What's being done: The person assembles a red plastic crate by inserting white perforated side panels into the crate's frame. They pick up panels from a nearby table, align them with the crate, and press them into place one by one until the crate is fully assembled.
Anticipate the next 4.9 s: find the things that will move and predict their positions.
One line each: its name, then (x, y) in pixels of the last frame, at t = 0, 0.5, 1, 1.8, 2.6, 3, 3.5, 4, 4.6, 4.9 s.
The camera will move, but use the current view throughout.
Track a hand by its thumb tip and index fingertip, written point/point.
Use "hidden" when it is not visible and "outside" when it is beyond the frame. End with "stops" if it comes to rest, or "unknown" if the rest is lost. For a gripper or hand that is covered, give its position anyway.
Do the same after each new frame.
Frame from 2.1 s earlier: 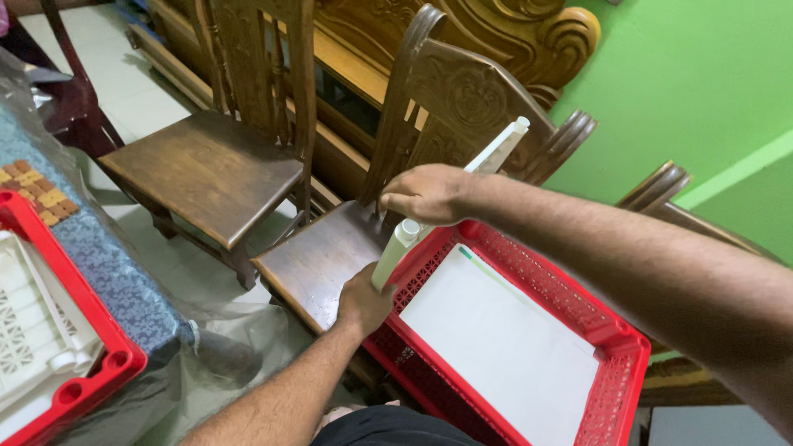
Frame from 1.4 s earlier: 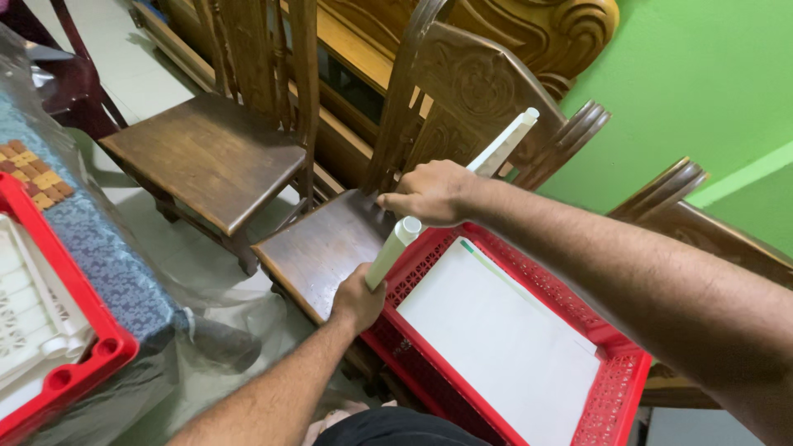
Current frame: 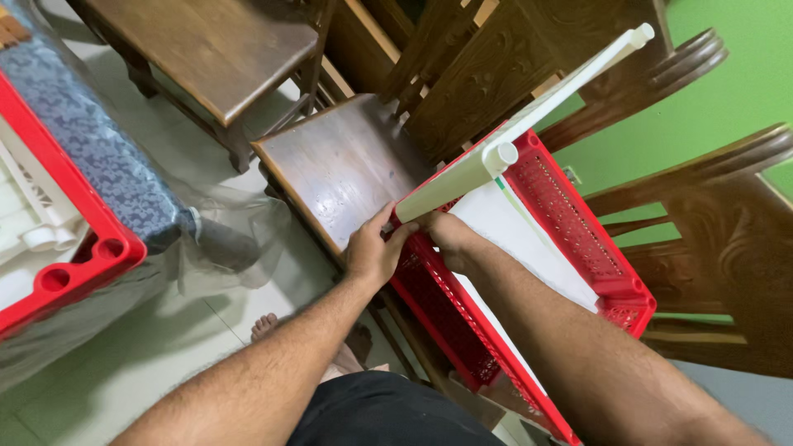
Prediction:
red plastic crate rack: (520, 266) (527, 270) (525, 294) (536, 296) (535, 307) (529, 303) (521, 286) (543, 314) (560, 331) (604, 339)
white perforated side panel: (514, 136) (533, 133) (552, 165) (632, 208) (644, 221) (643, 228) (648, 246) (549, 192) (551, 160) (510, 182)
left hand: (415, 227)/(396, 203) (417, 233)/(406, 202) (431, 272)/(432, 254) (516, 320)/(508, 261) (536, 332)/(520, 289) (537, 348)/(519, 293) (515, 351)/(502, 299) (450, 285)/(446, 244) (450, 240)/(450, 218) (440, 237)/(444, 228)
right hand: (408, 214)/(398, 220) (418, 223)/(412, 222) (442, 263)/(441, 269) (528, 292)/(532, 274) (654, 265)/(633, 255) (638, 279)/(637, 258) (622, 311)/(619, 301) (478, 230)/(478, 236) (662, 184)/(655, 230) outside

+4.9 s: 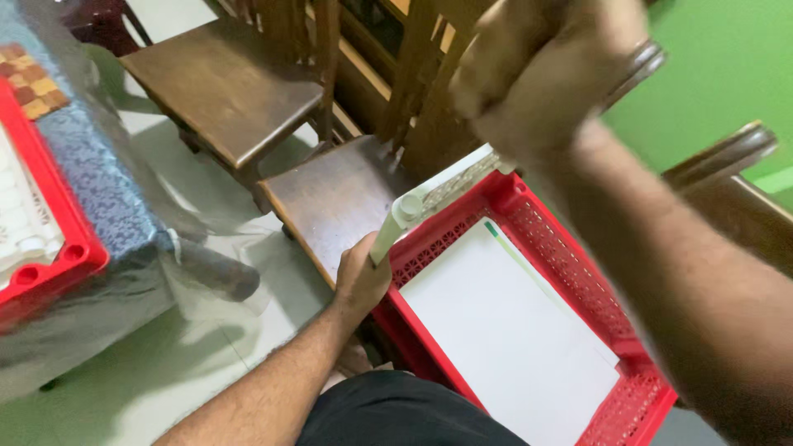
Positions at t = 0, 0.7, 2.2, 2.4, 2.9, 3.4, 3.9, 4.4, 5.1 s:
red plastic crate rack: (514, 328) (559, 304) stops
white perforated side panel: (446, 192) (468, 166) (484, 162) (485, 160) (480, 160) (487, 157) (486, 165) (480, 168) (502, 166)
left hand: (384, 245)/(390, 238) (390, 240)/(387, 244) (407, 202)/(401, 200) (406, 197)/(400, 195) (410, 200)/(401, 195) (411, 194)/(403, 194) (413, 205)/(404, 201) (411, 206)/(400, 202) (418, 209)/(431, 193)
right hand: outside/(554, 60) (425, 87)/(471, 119) outside (455, 96)/(474, 15) (479, 117)/(480, 26) (517, 65)/outside outside (518, 32)/outside (415, 171)/(415, 46)

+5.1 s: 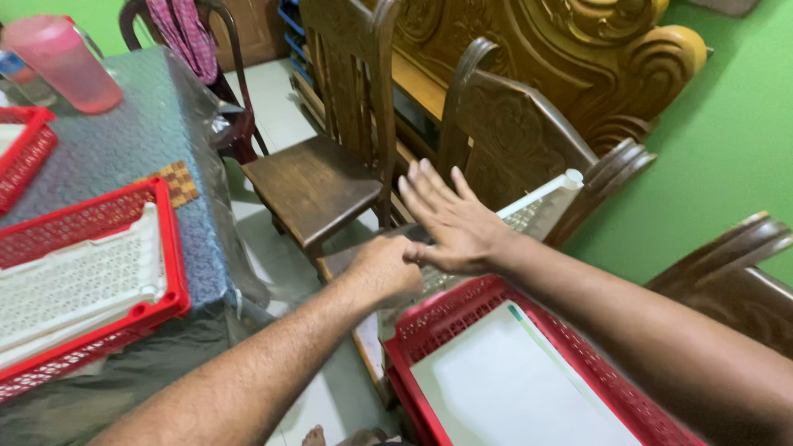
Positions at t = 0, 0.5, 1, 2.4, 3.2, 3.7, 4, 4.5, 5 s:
red plastic crate rack: (527, 382) (527, 382) (527, 382) (527, 382) (536, 438) (540, 412) (549, 417) (543, 441) (551, 434)
white perforated side panel: (477, 248) (480, 244) (473, 246) (463, 260) (466, 263) (465, 249) (475, 253) (454, 252) (463, 249)
left hand: (405, 278)/(423, 266) (431, 265)/(421, 226) (393, 297)/(392, 297) (373, 278)/(407, 282) (380, 350)/(388, 330) (377, 360)/(385, 333) (386, 350)/(389, 340) (377, 327)/(394, 347) (381, 326)/(391, 350)
right hand: (397, 246)/(407, 158) (396, 243)/(402, 159) (370, 250)/(367, 143) (394, 298)/(396, 290) (382, 334)/(385, 339) (373, 331)/(383, 342) (380, 333)/(380, 345) (532, 263)/(540, 265) (522, 258)/(522, 274)

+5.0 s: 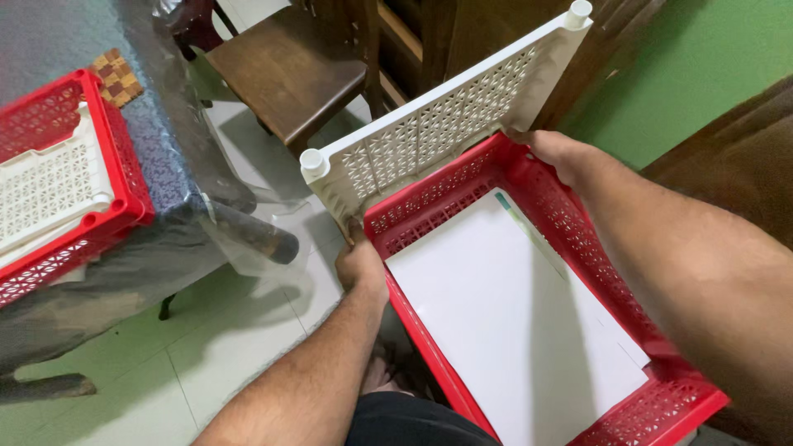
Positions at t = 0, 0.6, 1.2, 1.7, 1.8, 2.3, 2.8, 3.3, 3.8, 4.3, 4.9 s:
red plastic crate rack: (527, 310) (524, 302) (528, 309) (519, 307) (521, 307) (518, 291) stops
white perforated side panel: (444, 128) (443, 135) (443, 133) (445, 148) (446, 147) (465, 131) (460, 125) (456, 126) (459, 118) (435, 159) (435, 159)
left hand: (353, 218)/(370, 241) (354, 223)/(376, 238) (359, 223)/(374, 227) (363, 226)/(367, 228) (366, 223)/(369, 224) (380, 225)/(354, 204) (357, 129)/(350, 165) (349, 128)/(348, 168) (366, 128)/(353, 159) (269, 196)/(257, 187) (36, 218)/(39, 219)
right hand: (512, 134)/(512, 154) (509, 136)/(511, 144) (509, 131)/(508, 149) (513, 133)/(513, 144) (516, 133)/(516, 144) (544, 124)/(558, 104) outside/(584, 16) outside/(579, 20) outside/(559, 26) (507, 131)/(523, 119) (203, 229)/(211, 222)

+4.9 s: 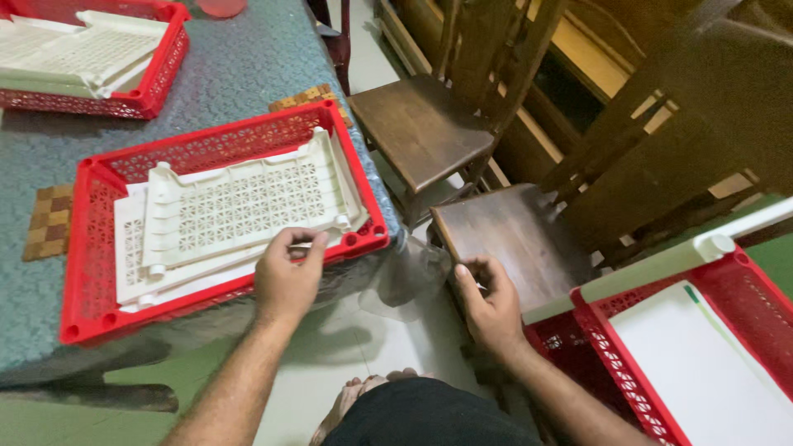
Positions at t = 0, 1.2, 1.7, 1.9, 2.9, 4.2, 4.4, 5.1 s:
white perforated side panel: (245, 208) (294, 163) (597, 165) outside outside outside outside outside
left hand: (322, 238)/(314, 238) (150, 180)/(171, 173) (446, 65)/(470, 60) (670, 87)/(702, 73) outside outside outside outside
right hand: (461, 274)/(463, 267) (408, 157)/(392, 178) outside/(759, 268) outside outside outside outside outside

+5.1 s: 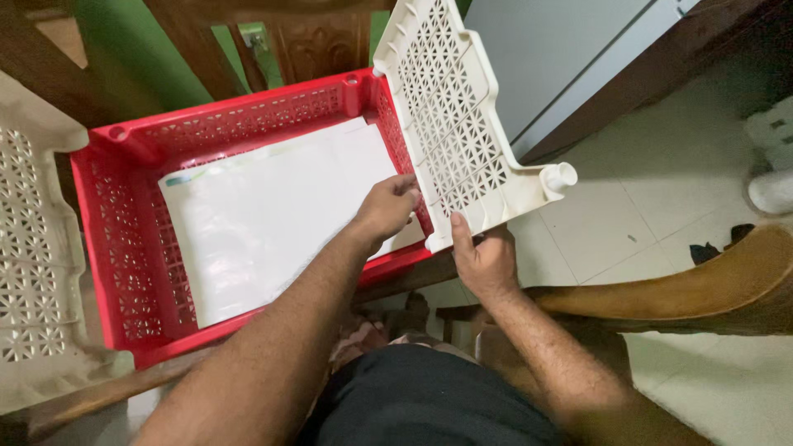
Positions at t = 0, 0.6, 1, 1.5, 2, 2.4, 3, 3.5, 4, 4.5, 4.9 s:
white perforated side panel: (452, 111) (447, 127) (426, 128) (440, 123) (426, 133) (406, 118) (434, 125) (443, 131) (444, 120) (434, 119) (438, 134)
left hand: (418, 195)/(422, 180) (434, 261)/(434, 243) (441, 255)/(437, 235) (443, 256)/(441, 236) (439, 268)/(433, 247) (400, 204)/(394, 197) (365, 106)/(355, 96) (368, 78)/(356, 83) (375, 73)/(370, 75) (373, 79)/(357, 87) (369, 80)/(349, 84)
right hand: (456, 220)/(459, 204) (469, 216)/(480, 203) (448, 223)/(462, 216) (447, 254)/(454, 230) (469, 230)/(454, 224) (443, 73)/(423, 99) (411, 7)/(404, 30) (410, 1)/(405, 14) outside outside (392, 32)/(398, 44)

